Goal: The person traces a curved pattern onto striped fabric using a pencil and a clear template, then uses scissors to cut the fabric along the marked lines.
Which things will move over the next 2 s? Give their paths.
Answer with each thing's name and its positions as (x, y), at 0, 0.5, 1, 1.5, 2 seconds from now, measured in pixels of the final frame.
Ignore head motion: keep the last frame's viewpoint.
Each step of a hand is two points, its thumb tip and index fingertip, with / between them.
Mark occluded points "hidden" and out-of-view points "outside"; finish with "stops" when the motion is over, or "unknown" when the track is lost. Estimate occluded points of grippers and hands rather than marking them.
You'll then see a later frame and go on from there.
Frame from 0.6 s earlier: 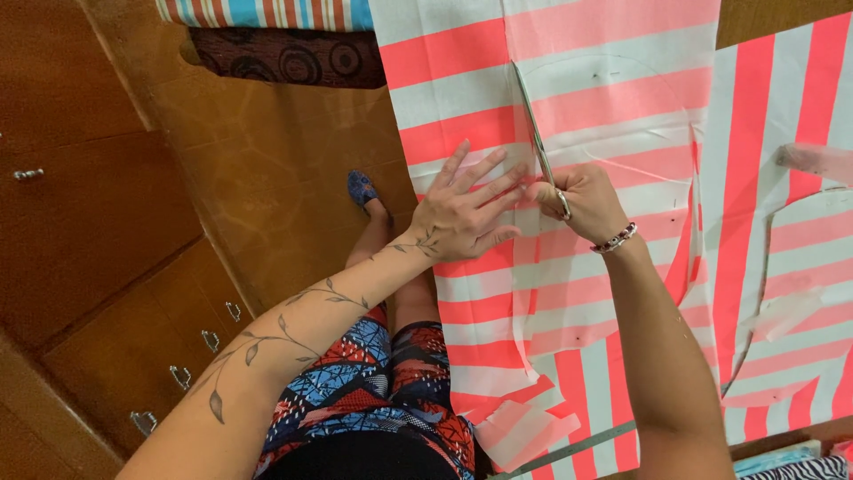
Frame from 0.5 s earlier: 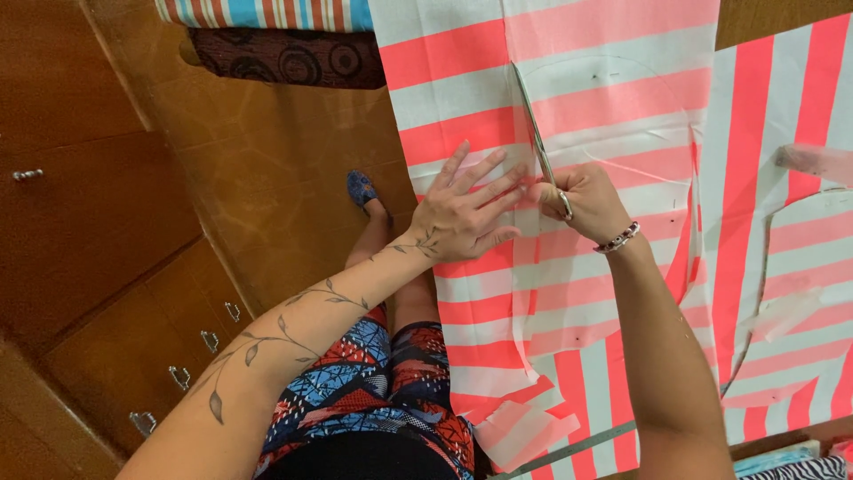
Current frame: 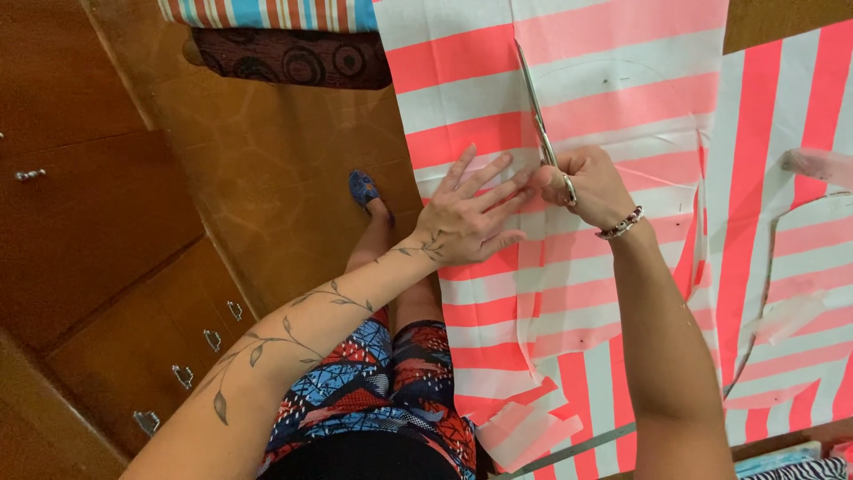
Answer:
metal scissors: (544, 131) (538, 130) (505, 140) (527, 275) (543, 303)
left hand: (532, 237)/(530, 193) (519, 227)/(528, 189) outside (585, 203)/(622, 173) (583, 251)/(607, 215)
right hand: (527, 171)/(554, 198) (513, 163)/(535, 201) (482, 164)/(470, 214) (495, 289)/(487, 314) (519, 326)/(514, 345)

